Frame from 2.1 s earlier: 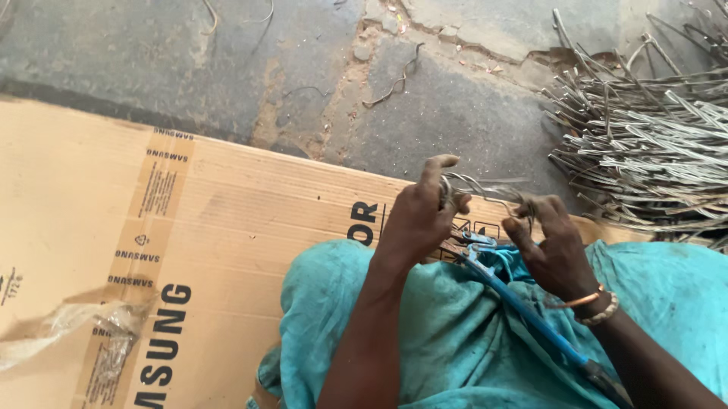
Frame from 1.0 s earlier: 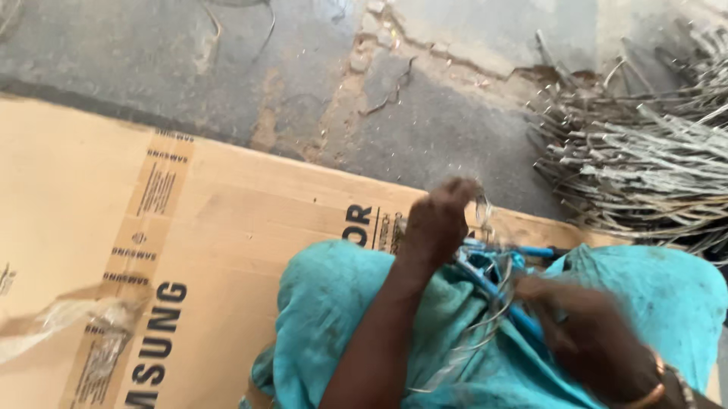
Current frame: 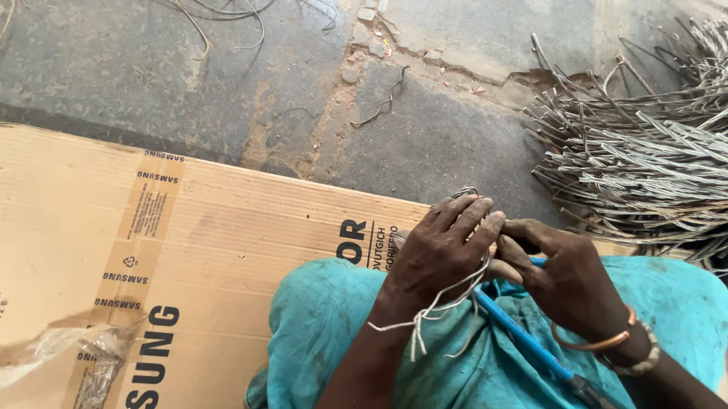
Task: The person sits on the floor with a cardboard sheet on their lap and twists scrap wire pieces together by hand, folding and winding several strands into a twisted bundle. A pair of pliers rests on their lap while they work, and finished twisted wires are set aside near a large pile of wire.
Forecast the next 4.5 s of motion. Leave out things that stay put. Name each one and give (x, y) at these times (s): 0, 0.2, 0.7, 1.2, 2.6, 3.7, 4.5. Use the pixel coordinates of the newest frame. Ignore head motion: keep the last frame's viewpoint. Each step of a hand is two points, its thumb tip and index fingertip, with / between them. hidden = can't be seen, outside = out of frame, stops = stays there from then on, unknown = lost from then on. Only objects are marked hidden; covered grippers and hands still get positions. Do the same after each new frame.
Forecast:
twisted bundle of wire strands: (475, 270) (454, 262) (436, 242) (433, 240) (496, 240) (448, 274) (436, 215)
left hand: (499, 255)/(497, 212) (491, 247)/(475, 217) (462, 215)/(465, 229) (483, 248)/(492, 231) (492, 219)/(480, 239) (498, 222)/(495, 215) (414, 200)/(451, 215)
right hand: (498, 252)/(499, 225) (484, 262)/(477, 249) (455, 285)/(456, 269) (457, 272)/(437, 230) (478, 159)/(468, 165) (465, 252)/(459, 215) (488, 185)/(462, 190)

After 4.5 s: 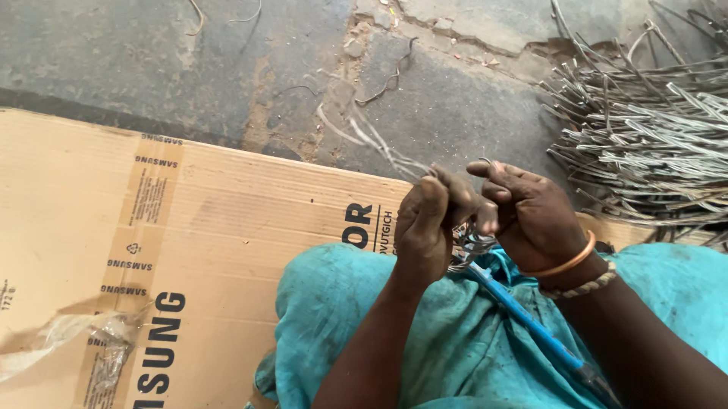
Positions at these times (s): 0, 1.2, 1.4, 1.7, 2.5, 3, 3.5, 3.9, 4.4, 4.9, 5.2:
twisted bundle of wire strands: (446, 199) (394, 204) (388, 204) (382, 208) (390, 228) (357, 214) (439, 170) (455, 194) (477, 175) (487, 176) (489, 177)
single thin wire strand: hidden hidden hidden hidden hidden hidden hidden (492, 194) (516, 178) (462, 162) (432, 159)
left hand: (423, 184)/(462, 200) (363, 178)/(405, 221) (357, 168)/(390, 216) (350, 177)/(389, 230) (374, 186)/(399, 252) (321, 182)/(364, 232) (420, 137)/(436, 181) (428, 147)/(458, 185) (535, 236)/(510, 204) (465, 196)/(465, 173) (437, 187)/(434, 167)
right hand: (501, 166)/(473, 172) (526, 178)/(506, 180) (529, 184)/(517, 195) (494, 173)/(475, 181) (418, 204)/(426, 215) (493, 161)/(475, 167) (453, 272)/(433, 270) (505, 188)/(465, 191) (492, 175)/(456, 180) (502, 155)/(468, 164) (501, 151)/(472, 158)

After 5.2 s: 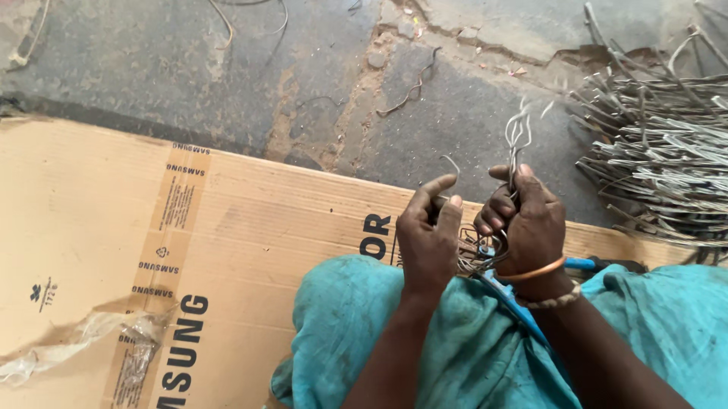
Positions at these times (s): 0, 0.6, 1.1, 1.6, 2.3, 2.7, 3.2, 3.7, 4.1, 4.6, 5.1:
twisted bundle of wire strands: (512, 193) (386, 265) (455, 260) (449, 202) (373, 199) (438, 202) (474, 186) (522, 195) (519, 194) (518, 184) (527, 196)
single thin wire strand: (453, 173) (514, 212) (508, 201) (489, 173) (495, 184) (488, 197) (478, 214) (493, 214) (450, 173) (499, 200) (492, 183)
left hand: (456, 201)/(454, 181) (511, 213)/(526, 195) (500, 236)/(509, 213) (411, 180)/(462, 176) (334, 170)/(368, 182) (424, 150)/(436, 179) (497, 183)/(482, 194) (509, 225)/(497, 221) (457, 181)/(464, 191) (492, 190)/(484, 206) (488, 229)/(483, 243)
right hand: (525, 167)/(494, 173) (428, 283)/(420, 273) (512, 208)/(502, 192) (489, 188)/(478, 191) (486, 193)/(484, 195) (432, 288)/(424, 278) (508, 214)/(505, 188) (506, 203)/(499, 196) (505, 201)/(495, 193) (497, 204)/(496, 189) (511, 213)/(508, 194)

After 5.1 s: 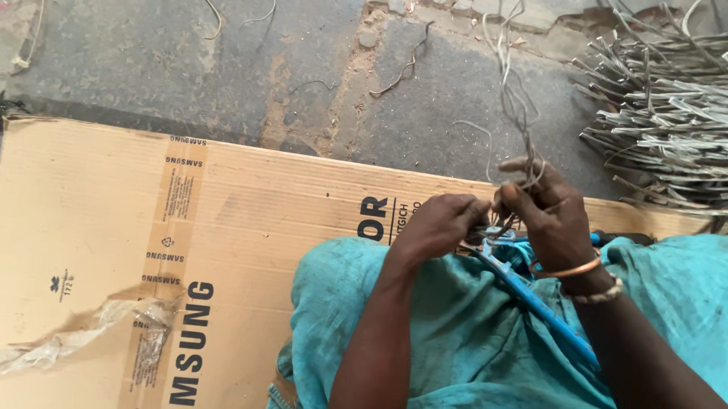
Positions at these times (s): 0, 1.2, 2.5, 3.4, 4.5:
twisted bundle of wire strands: (526, 170) (382, 230) (502, 197) (532, 184) (613, 192)
single thin wire strand: (489, 159) (480, 164) (485, 213) (512, 196) (433, 190)
left hand: (486, 207)/(483, 221) (484, 208)/(484, 220) (486, 225)/(494, 213) (493, 225)/(494, 195) (419, 144)/(434, 151)
right hand: (508, 188)/(505, 170) (488, 181)/(495, 134) (453, 261)/(448, 227) (548, 139)/(530, 143) (644, 164)/(593, 167)

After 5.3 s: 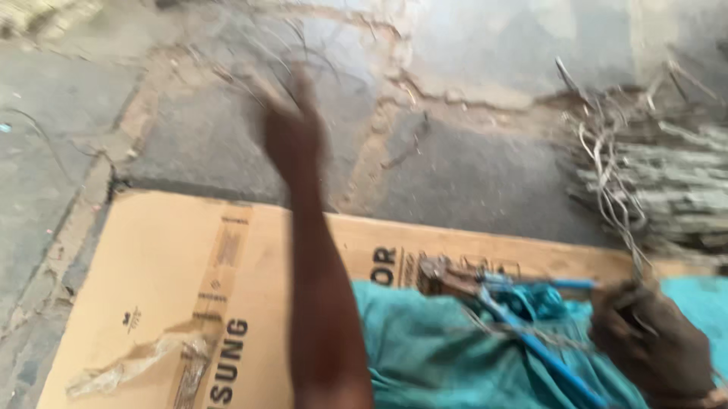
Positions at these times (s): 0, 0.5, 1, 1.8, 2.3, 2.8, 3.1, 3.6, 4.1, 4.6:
twisted bundle of wire strands: (631, 261) (581, 288) (667, 292) (630, 302) (568, 284) (547, 224) (525, 188) (502, 212) (492, 201) (506, 263)
left hand: (298, 56)/(236, 56) (563, 272)/(596, 227) (574, 305)/(520, 281) (611, 237)/(612, 246) (491, 178)/(511, 213) (547, 249)/(510, 219) (511, 202)/(499, 221) (523, 194)/(529, 193) (507, 195)/(512, 185) (487, 248)/(476, 248)
right hand: (651, 280)/(620, 325) (619, 288)/(566, 292) (681, 276)/(637, 283) (635, 276)/(556, 269) (557, 330)/(543, 343) (572, 273)/(574, 269) (579, 213)/(562, 217) (529, 225)/(506, 257) (507, 249)/(510, 255) (522, 272)/(526, 273)

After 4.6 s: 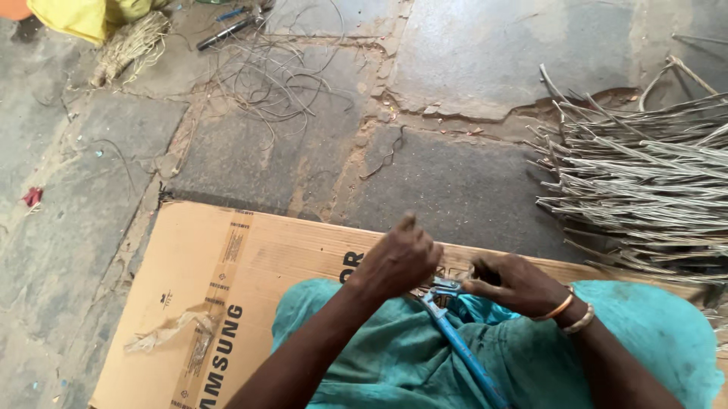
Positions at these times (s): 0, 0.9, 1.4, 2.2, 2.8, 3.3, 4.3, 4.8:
twisted bundle of wire strands: (453, 270) (468, 285) (481, 270) (518, 284) (480, 253) (471, 242) (476, 244) (482, 223)
left hand: (430, 256)/(421, 256) (475, 287)/(454, 286) (478, 285)/(453, 279) (534, 312)/(489, 291) (470, 281)/(457, 242) (454, 236)/(427, 247) (463, 182)/(478, 207) (407, 199)/(449, 199)
right hand: (468, 280)/(482, 281) (494, 243)/(467, 254) (514, 225)/(459, 254) (568, 236)/(520, 265) (540, 213)/(508, 212) (460, 276)/(468, 256) (455, 280)/(457, 265) (468, 247)/(471, 252)

